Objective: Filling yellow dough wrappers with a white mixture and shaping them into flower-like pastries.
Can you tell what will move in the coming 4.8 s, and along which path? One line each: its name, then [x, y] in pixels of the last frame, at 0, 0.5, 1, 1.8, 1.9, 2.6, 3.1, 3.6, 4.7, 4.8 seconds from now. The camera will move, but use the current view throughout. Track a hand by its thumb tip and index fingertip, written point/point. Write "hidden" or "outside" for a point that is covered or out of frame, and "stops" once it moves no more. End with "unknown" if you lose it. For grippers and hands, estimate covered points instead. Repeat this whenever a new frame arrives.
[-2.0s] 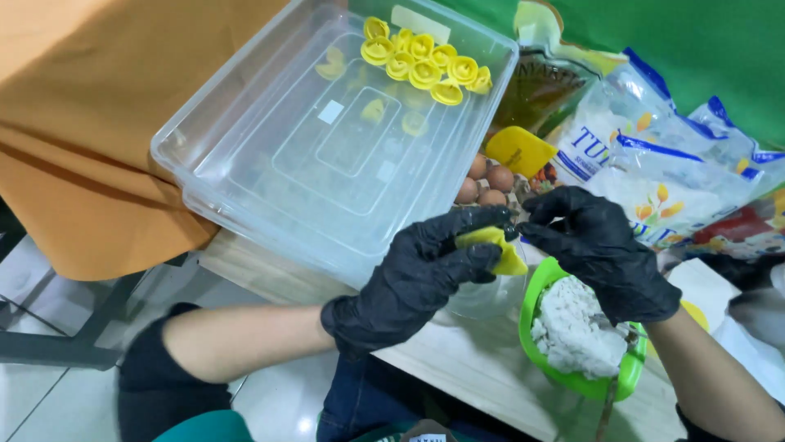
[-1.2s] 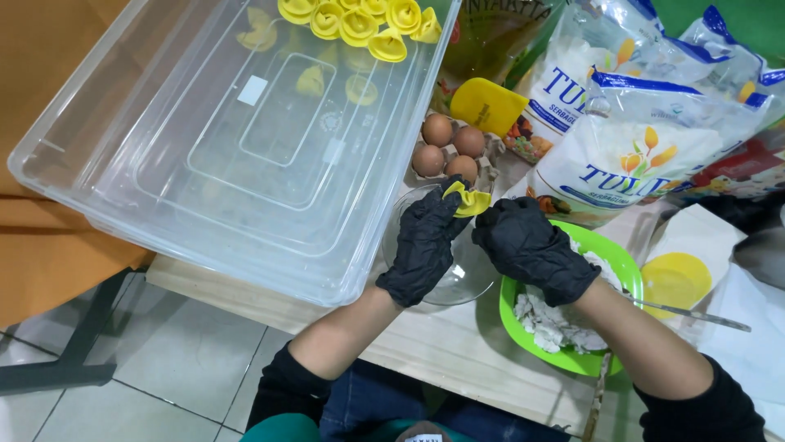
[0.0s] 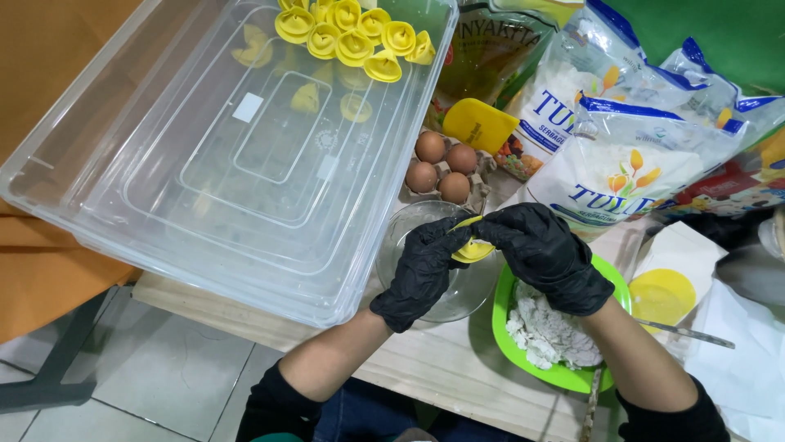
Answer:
folded yellow dough pastry: [472, 243] [471, 243] [472, 227] [473, 237] [476, 239] [476, 235] [470, 237] [471, 235] [412, 69] [409, 75]
left hand: [471, 225]/[471, 216] [469, 222]/[472, 213] [467, 221]/[464, 206] [466, 225]/[465, 212] [469, 230]/[467, 215] [483, 235]/[477, 214] [484, 235]/[475, 217] [481, 234]/[475, 218] [374, 54]/[383, 39] [371, 60]/[384, 53]
right hand: [496, 235]/[481, 226] [500, 233]/[487, 218] [501, 222]/[501, 203] [482, 231]/[486, 219] [483, 230]/[491, 216] [484, 220]/[485, 206] [475, 225]/[474, 212] [475, 227]/[474, 211] [431, 55]/[416, 28] [426, 65]/[414, 38]

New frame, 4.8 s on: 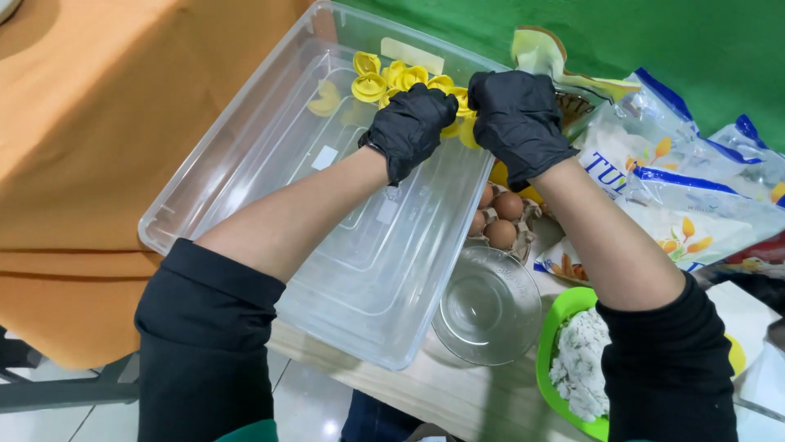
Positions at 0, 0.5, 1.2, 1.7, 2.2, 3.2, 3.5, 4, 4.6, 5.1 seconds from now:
round yellow dough wrapper: [735, 355] [735, 355] [735, 355] [735, 355] [735, 355] [735, 355] [735, 355] [735, 355] [735, 355] [714, 355]
left hand: [434, 118]/[447, 112] [438, 117]/[441, 115] [476, 200]/[456, 216] outside/[595, 378] [551, 364]/[546, 353] [530, 425]/[553, 403] [547, 403]/[524, 408] [564, 440]/[576, 432] outside/[609, 419] [595, 430]/[611, 413]
right hand: [485, 125]/[476, 101] [483, 118]/[476, 107] [535, 187]/[535, 167] [559, 366]/[543, 356] [532, 407]/[533, 375] [552, 412]/[565, 400] [635, 423]/outside [674, 408]/[692, 401] [767, 376]/[774, 362] [692, 362]/[714, 341]

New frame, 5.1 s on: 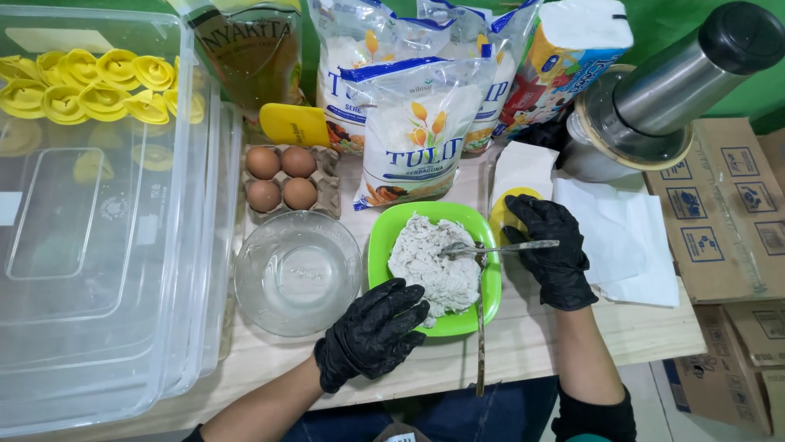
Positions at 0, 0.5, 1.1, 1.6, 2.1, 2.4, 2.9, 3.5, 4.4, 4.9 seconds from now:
round yellow dough wrapper: [513, 211] [550, 194] [411, 260] [399, 251] stops
metal fork: [500, 248] [500, 248] [490, 247] [483, 247] [495, 225] [507, 224] [507, 211] [491, 213] [497, 202] [523, 203]
left hand: [420, 334]/[423, 313] [415, 312]/[412, 270] [424, 247]/[421, 231] [375, 250]/[390, 240] [381, 270]/[401, 259] [384, 273]/[397, 259] [379, 261]/[408, 251] [390, 255]/[400, 231] [371, 245]/[407, 244] [373, 243]/[408, 241]
right hand: [506, 225]/[511, 198] [581, 197]/[585, 182] [450, 239]/[440, 226] [470, 247]/[462, 229] [516, 239]/[506, 236] [474, 238]/[494, 239] [542, 202]/[530, 218] [520, 202]/[508, 224] [522, 192]/[508, 213] [515, 207]/[488, 197]

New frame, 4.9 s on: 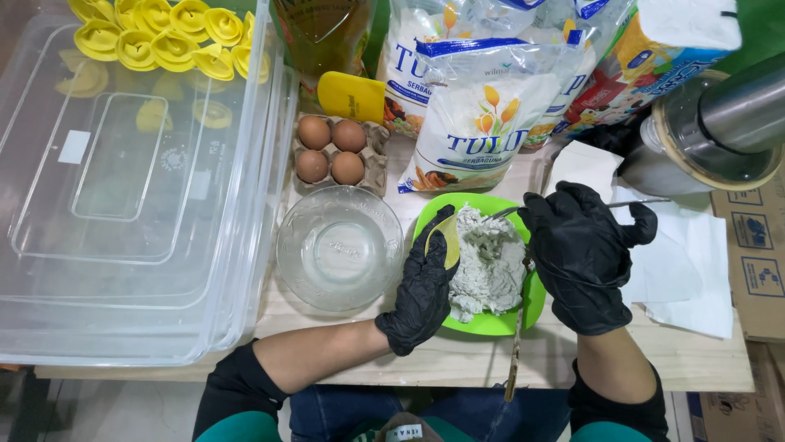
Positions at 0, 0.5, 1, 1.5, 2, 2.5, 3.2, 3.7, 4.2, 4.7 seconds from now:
metal fork: [577, 207] [545, 241] [564, 226] [575, 230] [558, 231] [545, 219] [548, 223] [574, 216] [559, 211] [562, 206]
left hand: [413, 228]/[449, 232] [414, 227]/[450, 228] [416, 225]/[451, 226] [416, 222]/[450, 223] [428, 225]/[434, 207] [454, 236]/[455, 215] [461, 232]/[455, 210] [447, 227]/[441, 210] stops
right hand: [573, 211]/[543, 197] [540, 235]/[526, 223] [488, 236]/[511, 198] [488, 253]/[521, 219] [507, 228]/[520, 199] [470, 235]/[491, 224] [465, 236]/[493, 219] [508, 211]/[528, 209] [488, 228]/[507, 227] [495, 228]/[511, 227]

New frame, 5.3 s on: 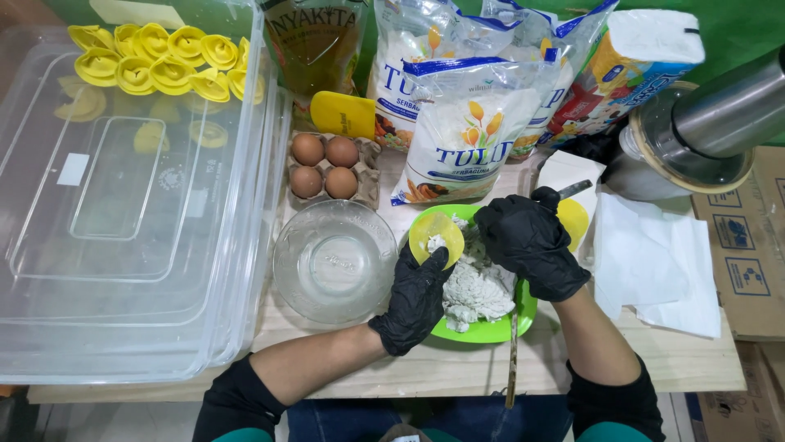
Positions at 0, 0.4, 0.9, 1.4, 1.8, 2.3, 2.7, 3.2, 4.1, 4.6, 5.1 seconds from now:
metal fork: [531, 206] [551, 207] [537, 209] [539, 213] [538, 213] [541, 209] [527, 205] [545, 205] [526, 218] [527, 220] [532, 223]
left hand: [443, 242]/[431, 222] [440, 239]/[430, 223] [436, 235]/[439, 221] [457, 245]/[452, 218] [449, 238]/[447, 219] [438, 237]/[430, 219] [442, 244]/[429, 223] [442, 244]/[429, 221] [450, 244]/[442, 217] [453, 242]/[446, 221] [432, 230]/[430, 217]
right hand: [470, 230]/[484, 229] [497, 224]/[513, 219] [466, 237]/[488, 226] [450, 243]/[495, 229] [456, 236]/[488, 222] [509, 226]/[512, 224] [472, 241]/[481, 228] [481, 232]/[507, 219] [460, 234]/[490, 220] [466, 227]/[490, 223] [544, 217]/[527, 233]

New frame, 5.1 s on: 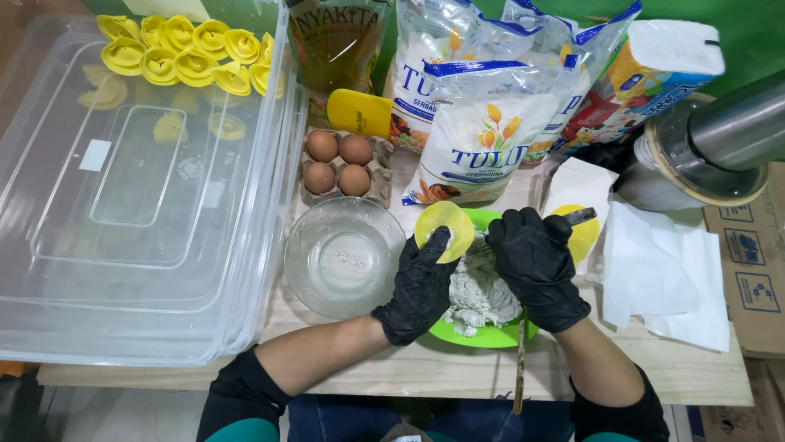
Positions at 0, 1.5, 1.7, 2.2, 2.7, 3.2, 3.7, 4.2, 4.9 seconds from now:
round yellow dough wrapper: [444, 231] [442, 230] [436, 223] [441, 228] [447, 230] [446, 236] [445, 233] [452, 232] [472, 234]
left hand: [442, 230]/[441, 217] [443, 222]/[441, 211] [438, 216]/[438, 206] [439, 224]/[436, 211] [464, 236]/[456, 212] [468, 232]/[455, 211] [470, 229]/[459, 213] [475, 224]/[464, 208] [481, 234]/[480, 217]
right hand: [555, 221]/[537, 237] [464, 243]/[446, 221] [466, 249]/[446, 223] [455, 244]/[451, 233] [465, 232]/[471, 217] [461, 238]/[472, 223] [464, 237]/[481, 227] [472, 239]/[489, 204] [473, 239]/[491, 205]

